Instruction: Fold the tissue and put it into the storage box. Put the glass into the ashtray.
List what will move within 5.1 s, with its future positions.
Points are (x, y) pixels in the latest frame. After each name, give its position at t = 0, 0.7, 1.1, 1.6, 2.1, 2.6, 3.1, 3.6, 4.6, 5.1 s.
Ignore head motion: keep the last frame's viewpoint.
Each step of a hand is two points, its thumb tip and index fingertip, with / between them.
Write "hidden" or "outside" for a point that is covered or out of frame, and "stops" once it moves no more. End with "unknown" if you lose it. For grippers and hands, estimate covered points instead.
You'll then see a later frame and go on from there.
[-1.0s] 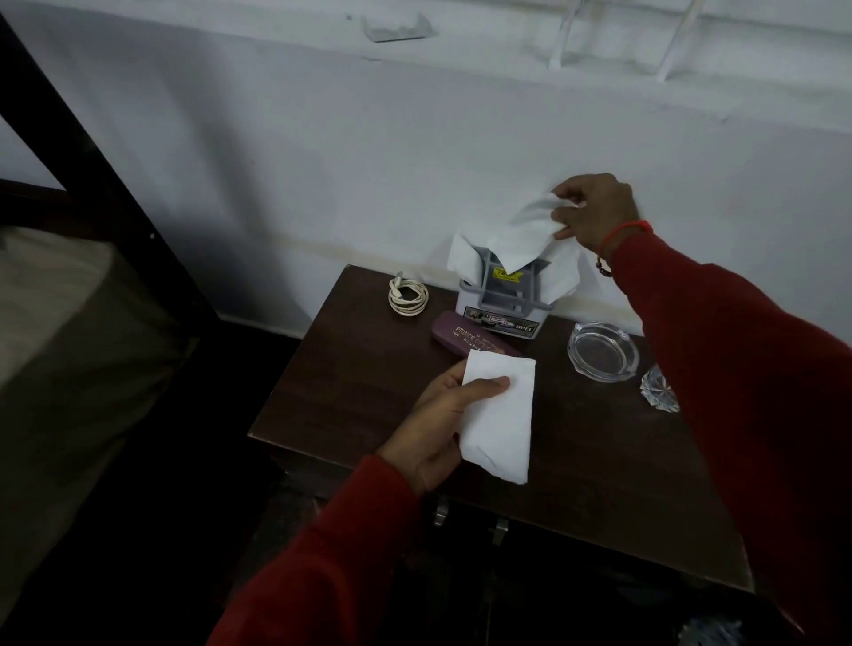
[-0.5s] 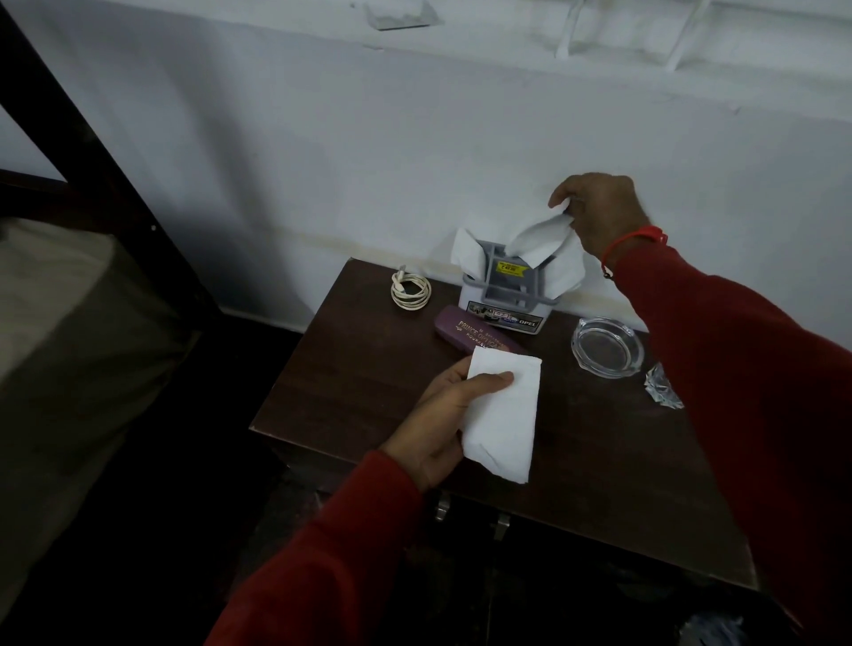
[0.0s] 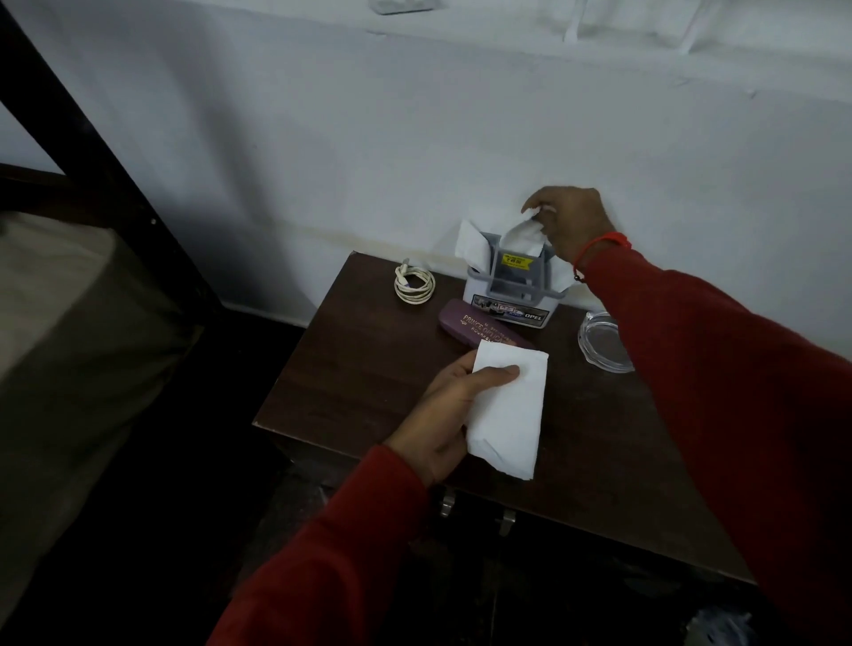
white folded tissue: (523, 236) (517, 228) (507, 219) stops
white folded tissue: (509, 408) (510, 406) (479, 352) (580, 235) (596, 237) (573, 244) (573, 260) stops
clear drinking glass: (687, 392) (687, 392) (687, 392) (687, 392) (687, 392) (687, 392) (687, 392) (687, 392) (687, 392) (759, 376)
maroon eyeglass case: (481, 329) (481, 329) (481, 329) (481, 329) (481, 329) (481, 329) (481, 329) (493, 338) (519, 349) (519, 349)
left hand: (517, 374)/(525, 358) (514, 378)/(524, 362) (471, 340)/(457, 312) (457, 320)/(454, 308) (451, 316)/(457, 313) (453, 315)/(464, 316) (471, 330)/(471, 327) (488, 357)/(497, 347) (493, 361)/(502, 352) (496, 361)/(508, 353)
right hand: (551, 217)/(532, 214) (533, 238)/(530, 215) (491, 366)/(500, 343) (597, 242)/(623, 219) (621, 225)/(639, 170) (576, 235)/(592, 200) (598, 299)/(592, 279) (526, 381)/(533, 350) (693, 318)/(721, 288) (688, 375)/(733, 343)

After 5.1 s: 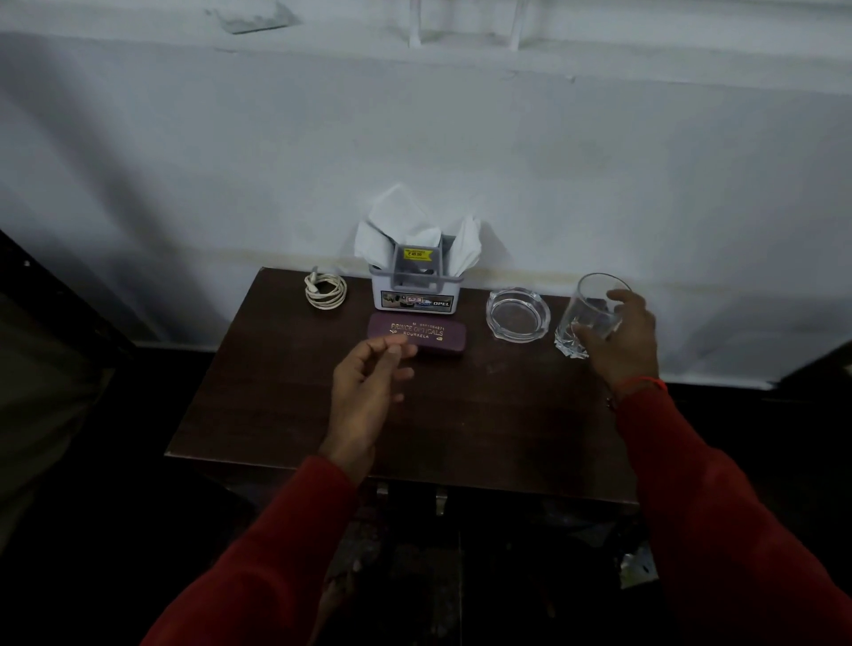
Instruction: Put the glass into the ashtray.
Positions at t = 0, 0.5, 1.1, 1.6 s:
clear drinking glass: (591, 316) (582, 274) (527, 288) (522, 288)
right hand: (576, 333)/(608, 298) (562, 296)/(625, 262) (513, 302)/(566, 261) (507, 304)/(568, 257)

